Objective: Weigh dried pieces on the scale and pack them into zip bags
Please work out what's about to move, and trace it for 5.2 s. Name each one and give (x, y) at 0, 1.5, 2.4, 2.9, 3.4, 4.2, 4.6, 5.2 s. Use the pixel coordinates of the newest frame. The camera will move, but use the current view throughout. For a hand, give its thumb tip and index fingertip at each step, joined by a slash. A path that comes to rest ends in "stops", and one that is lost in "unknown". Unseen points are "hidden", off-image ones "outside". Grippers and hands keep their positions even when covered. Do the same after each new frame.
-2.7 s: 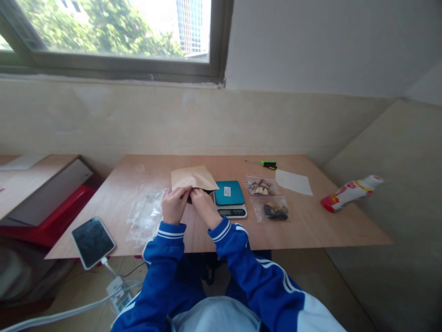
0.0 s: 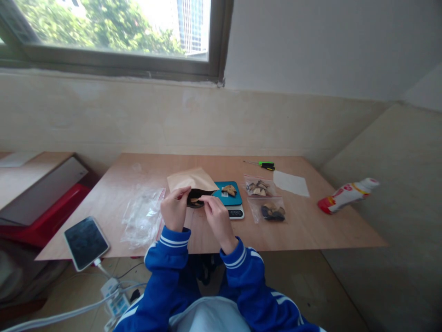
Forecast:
dark and tan dried peel piece: (195, 201) (223, 195) stops
dark dried peel piece: hidden hidden (227, 183) (216, 185) stops
left hand: (188, 190)/(190, 188) (191, 196)/(192, 194) (181, 187)/(182, 185) (182, 188)/(184, 186) (183, 188)/(185, 186) (186, 195)/(188, 194) (187, 196)/(190, 195) (183, 193)/(185, 191)

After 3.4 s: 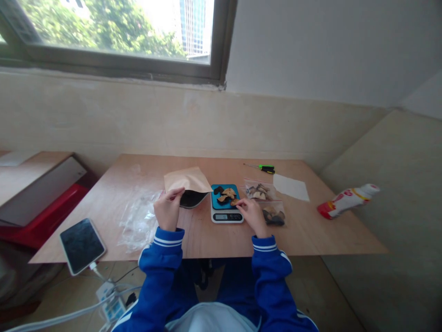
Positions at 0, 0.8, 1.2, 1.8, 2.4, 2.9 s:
curled dark dried peel piece: hidden hidden hidden (193, 210) (221, 202) (220, 202)
left hand: (183, 191)/(184, 189) (185, 199)/(188, 197) (186, 200)/(189, 198) (182, 196)/(185, 194) (180, 195)/(182, 193) (184, 197)/(187, 196)
right hand: (238, 205)/(236, 206) (187, 204)/(182, 201) unknown

